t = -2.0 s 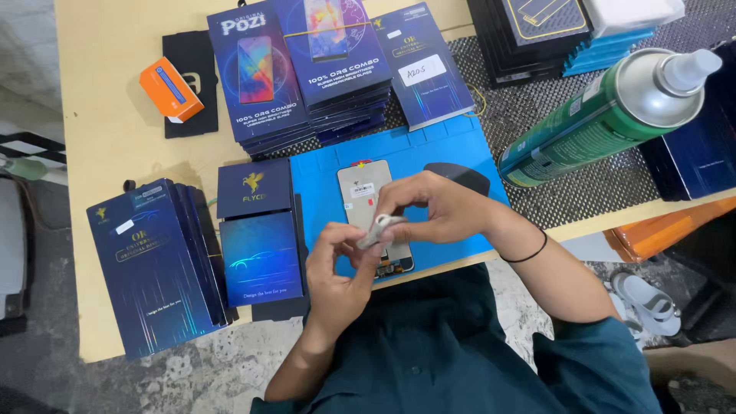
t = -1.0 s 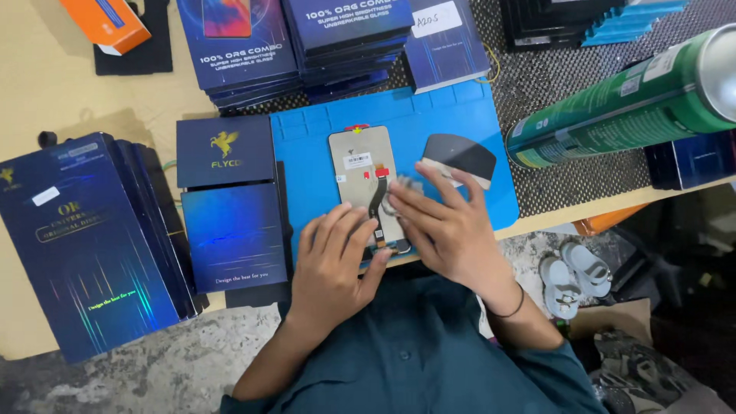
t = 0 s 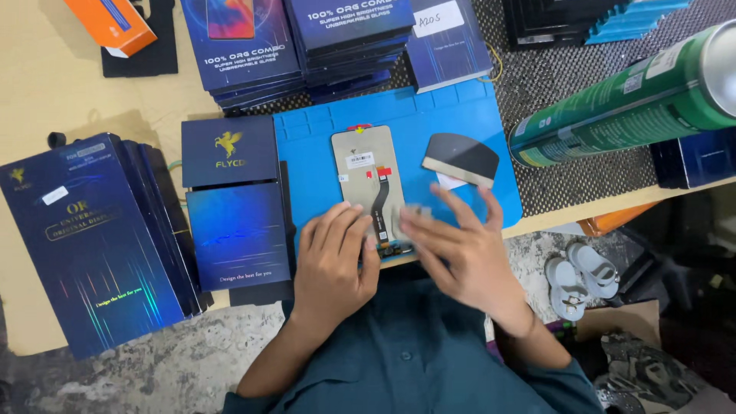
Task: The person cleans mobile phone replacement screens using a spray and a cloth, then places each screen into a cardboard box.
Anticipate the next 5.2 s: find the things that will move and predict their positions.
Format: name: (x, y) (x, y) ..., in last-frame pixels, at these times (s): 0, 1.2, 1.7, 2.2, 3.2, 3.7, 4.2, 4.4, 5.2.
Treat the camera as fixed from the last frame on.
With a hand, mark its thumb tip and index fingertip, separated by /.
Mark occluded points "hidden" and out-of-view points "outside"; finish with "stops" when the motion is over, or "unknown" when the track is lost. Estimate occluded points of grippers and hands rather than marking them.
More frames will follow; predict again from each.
small white cloth: (412, 220) (401, 206) (487, 168) (363, 185) (357, 196) (348, 235) (364, 189) (362, 205) (384, 144)
left hand: (370, 239)/(371, 219) (358, 240)/(365, 234) (350, 245)/(362, 238) (339, 271)/(354, 257) (338, 276)/(353, 264) (337, 279)/(348, 268) (339, 276)/(348, 268) (337, 280)/(346, 275) (339, 278)/(350, 269)
right hand: (414, 240)/(398, 229) (400, 228)/(385, 218) (497, 192)/(484, 170) (374, 203)/(356, 187) (350, 225)/(340, 207) (356, 265)/(341, 235) (343, 232)/(350, 184) (344, 249)/(346, 202) (388, 170)/(368, 151)

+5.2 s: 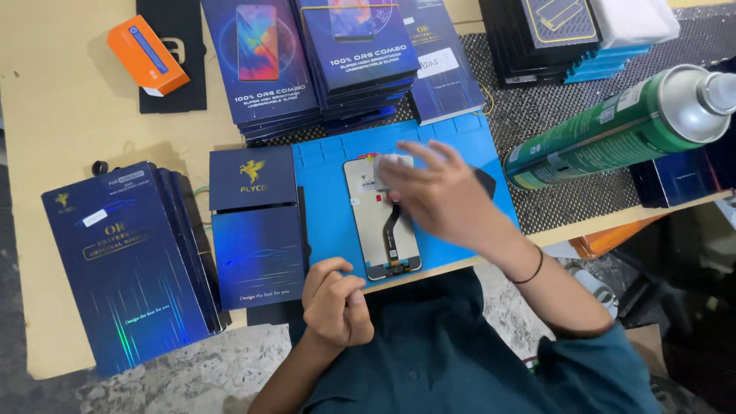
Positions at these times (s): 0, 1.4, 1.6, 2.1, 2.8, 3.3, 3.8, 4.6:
small white cloth: (392, 170) (364, 177) (363, 176) (363, 176) (371, 202) (376, 301) (484, 155) (484, 155)
left hand: (354, 292)/(364, 284) (355, 290)/(362, 285) (356, 288)/(361, 284) (354, 291)/(366, 284) (355, 291)/(364, 284) (358, 307)/(364, 298) (415, 280)/(406, 260) (416, 277)/(408, 252)
right hand: (396, 193)/(378, 176) (364, 234)/(346, 190) (359, 237)/(344, 186) (359, 230)/(352, 190) (368, 259)/(366, 218) (384, 307)/(375, 299) (417, 208)/(406, 171) (391, 180)/(384, 137)

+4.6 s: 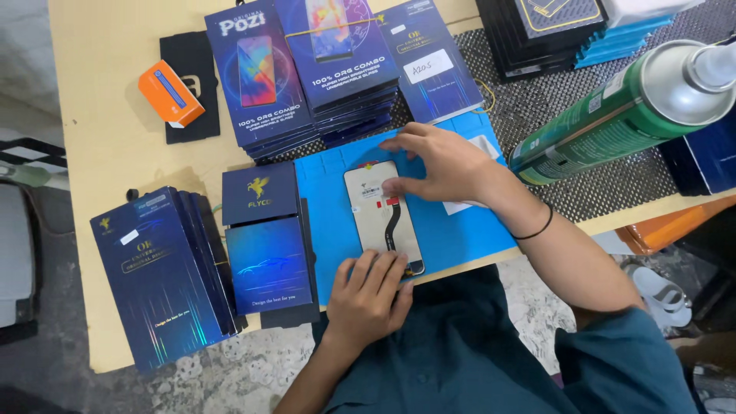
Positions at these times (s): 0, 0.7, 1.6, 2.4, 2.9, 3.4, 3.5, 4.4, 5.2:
phone replacement screen: (383, 221) (383, 221) (383, 221) (381, 222) (377, 214) (359, 205) (373, 205) (382, 217) (380, 220)
left hand: (412, 282)/(405, 257) (415, 277)/(403, 253) (431, 280)/(408, 247) (425, 282)/(400, 250) (382, 269)/(383, 248) (343, 258)/(323, 233) (362, 259)/(341, 235) (385, 257)/(382, 233) (385, 255)/(380, 236)
right hand: (385, 188)/(379, 146) (370, 176)/(381, 160) (357, 153)/(384, 164) (382, 194)/(368, 149) (385, 191)/(363, 144) (394, 156)/(364, 134) (398, 156)/(373, 148) (380, 185)/(369, 142) (479, 156)/(472, 163)

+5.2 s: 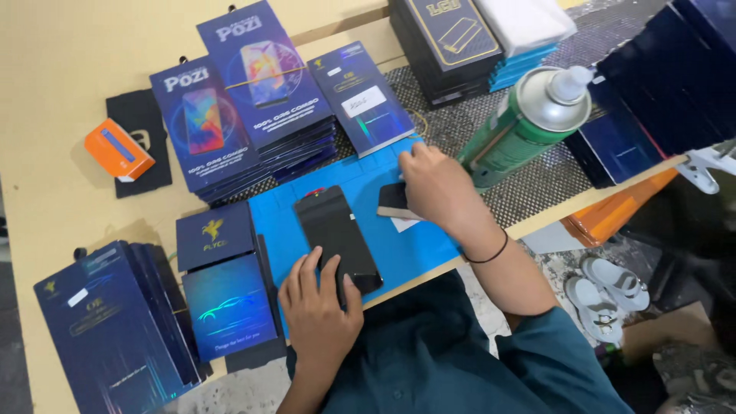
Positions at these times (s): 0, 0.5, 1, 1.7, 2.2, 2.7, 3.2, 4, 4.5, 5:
small white cloth: hidden hidden (341, 250) (339, 255) (345, 292) (354, 266) (349, 297) (383, 260) (381, 268) (378, 259)
left hand: (345, 277)/(338, 259) (346, 276)/(338, 261) (342, 335)/(344, 324) (346, 337)/(348, 330) (347, 342)/(349, 331) (348, 340)/(350, 331) (349, 340)/(349, 331) (349, 339)/(350, 333) (348, 344)/(353, 337) (359, 348)/(359, 341)
right hand: (421, 174)/(416, 181) (423, 178)/(418, 177) (352, 244)/(341, 247) (349, 256)/(345, 267) (361, 282)/(352, 303) (371, 269)/(357, 278) (363, 292)/(355, 312) (391, 273)/(382, 266) (388, 272)/(375, 265) (400, 264)/(381, 260)

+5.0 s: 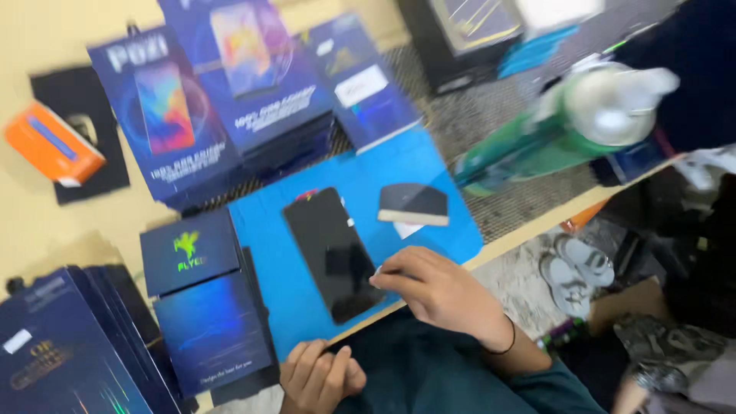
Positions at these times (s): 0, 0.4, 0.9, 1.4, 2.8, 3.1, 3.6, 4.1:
small white cloth: (377, 277) (674, 84) (494, 212) (412, 271) (322, 305) (313, 299) (367, 279) (327, 294)
left hand: (352, 364)/(350, 353) (341, 349)/(340, 338) (348, 358)/(342, 342) stops
right hand: (402, 284)/(379, 276) (687, 93)/(688, 72) (608, 109)/(607, 89) (451, 288)/(432, 275) (336, 305)/(322, 308) (335, 296)/(316, 299) (384, 284)/(360, 289) (345, 294)/(326, 290)

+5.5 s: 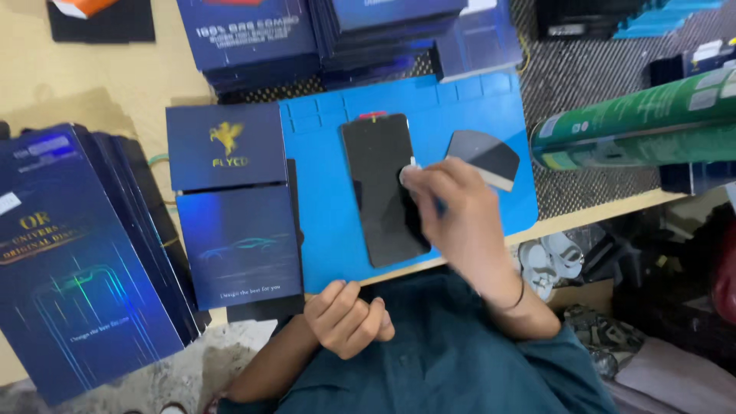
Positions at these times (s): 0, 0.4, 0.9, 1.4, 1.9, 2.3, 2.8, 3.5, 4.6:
small white cloth: (409, 176) (366, 204) (376, 124) (355, 114) (363, 143) (343, 172) (422, 152) (504, 81) (504, 81)
left hand: (384, 319)/(379, 303) (382, 318)/(380, 303) (385, 321)/(380, 302) (384, 317)/(379, 300) (385, 315)/(380, 301) (388, 314)/(381, 299) (385, 315)/(379, 301) (417, 263)/(369, 233) (419, 265)/(366, 220)
right hand: (412, 188)/(403, 177) (389, 199)/(376, 207) (376, 127)/(372, 134) (361, 122)/(351, 124) (373, 140)/(365, 143) (348, 175)/(345, 181) (431, 154)/(422, 154) (401, 146)/(402, 115) (443, 116)/(413, 116)

